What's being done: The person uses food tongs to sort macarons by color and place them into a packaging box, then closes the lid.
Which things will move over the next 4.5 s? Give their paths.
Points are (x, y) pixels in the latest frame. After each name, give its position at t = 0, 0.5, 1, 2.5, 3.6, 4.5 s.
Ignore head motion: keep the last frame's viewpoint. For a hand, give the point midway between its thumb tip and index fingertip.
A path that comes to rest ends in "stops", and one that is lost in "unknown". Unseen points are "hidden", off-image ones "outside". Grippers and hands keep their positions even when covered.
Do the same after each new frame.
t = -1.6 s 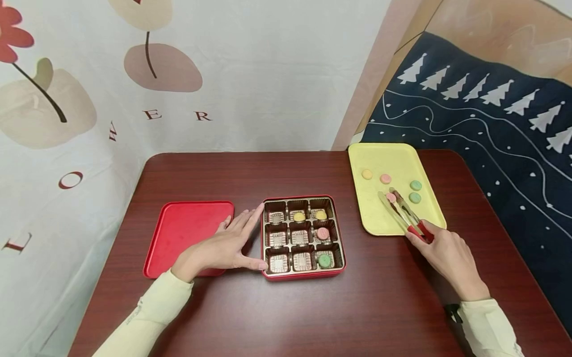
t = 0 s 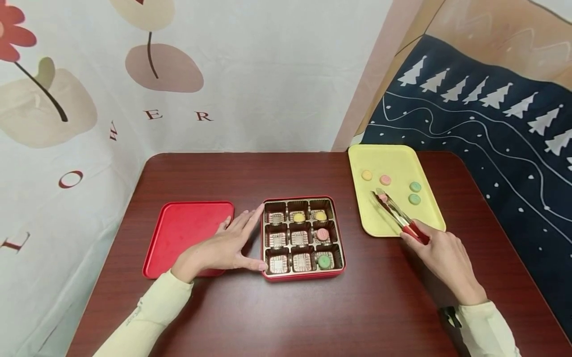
metal food tongs with red handles: (401, 219) (391, 217) (385, 214) (334, 231) (330, 246) (329, 244)
pink macaron: (383, 197) (371, 195) (363, 191) (308, 215) (304, 231) (298, 236)
right hand: (400, 230) (388, 229) (383, 227) (336, 241) (331, 252) (332, 252)

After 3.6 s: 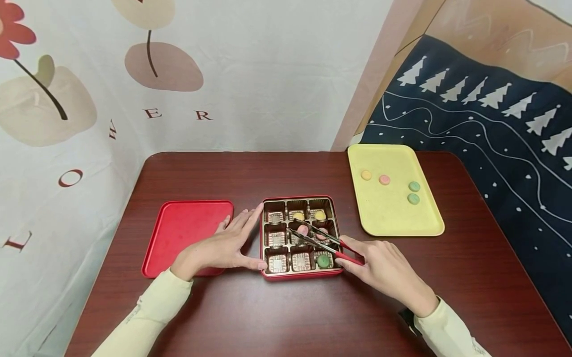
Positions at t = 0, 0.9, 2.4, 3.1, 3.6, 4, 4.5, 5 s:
metal food tongs with red handles: (329, 245) (328, 243) (376, 223) (402, 217) (414, 214) (422, 213) stops
right hand: (331, 251) (331, 252) (377, 239) (400, 234) (413, 231) (420, 229) (422, 229) (424, 233)

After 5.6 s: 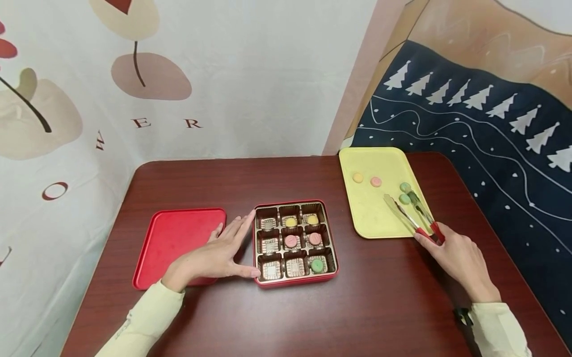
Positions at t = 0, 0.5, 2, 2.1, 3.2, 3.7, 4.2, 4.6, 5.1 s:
metal food tongs with red handles: (418, 217) (419, 218) (406, 220) (401, 220) (340, 250) (325, 266) stops
green macaron: (404, 198) (402, 198) hidden hidden hidden (299, 254) (299, 255) (295, 265) (295, 265)
right hand: (419, 240) (418, 241) (405, 234) (398, 235) (342, 265) (327, 275) stops

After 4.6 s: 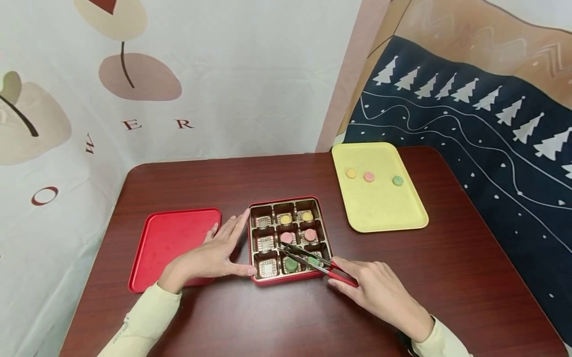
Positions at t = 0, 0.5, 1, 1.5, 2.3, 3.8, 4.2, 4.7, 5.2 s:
metal food tongs with red handles: (320, 264) (320, 265) (343, 242) (384, 210) (408, 199) (410, 202) (410, 206) (373, 216) (332, 244)
right hand: (323, 274) (323, 274) (345, 257) (387, 228) (408, 214) (407, 216) (406, 218) (370, 232) (332, 256)

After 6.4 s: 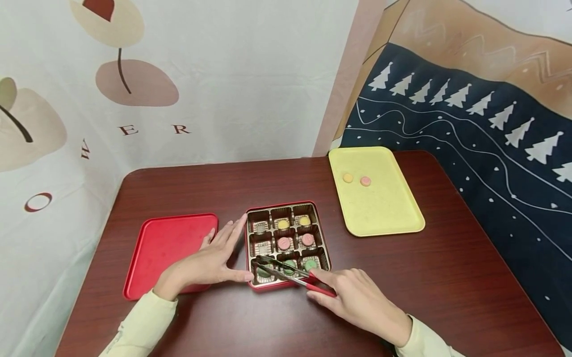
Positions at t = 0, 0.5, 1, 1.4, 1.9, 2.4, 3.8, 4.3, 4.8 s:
metal food tongs with red handles: (298, 276) (304, 269) (338, 237) (360, 220) (375, 205) (381, 200) (383, 198) (388, 201) (379, 206)
right hand: (300, 286) (307, 281) (341, 255) (361, 238) (378, 222) (386, 219) (382, 210) (387, 212) (377, 220)

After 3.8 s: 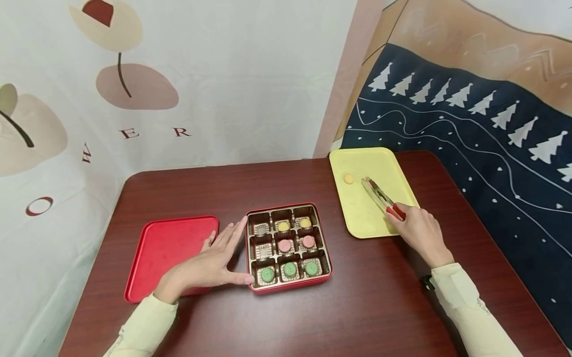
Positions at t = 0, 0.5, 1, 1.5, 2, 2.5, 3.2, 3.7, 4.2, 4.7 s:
metal food tongs with red handles: (384, 199) (389, 202) (380, 207) (352, 219) (318, 238) (297, 249) (292, 254) (297, 248) (318, 214) (349, 195)
pink macaron: (369, 184) (375, 187) (362, 190) (330, 201) (291, 224) (271, 239) (262, 250) stops
right hand: (384, 211) (388, 213) (378, 222) (351, 234) (321, 250) (301, 257) (296, 263) (298, 256) (321, 227) (348, 213)

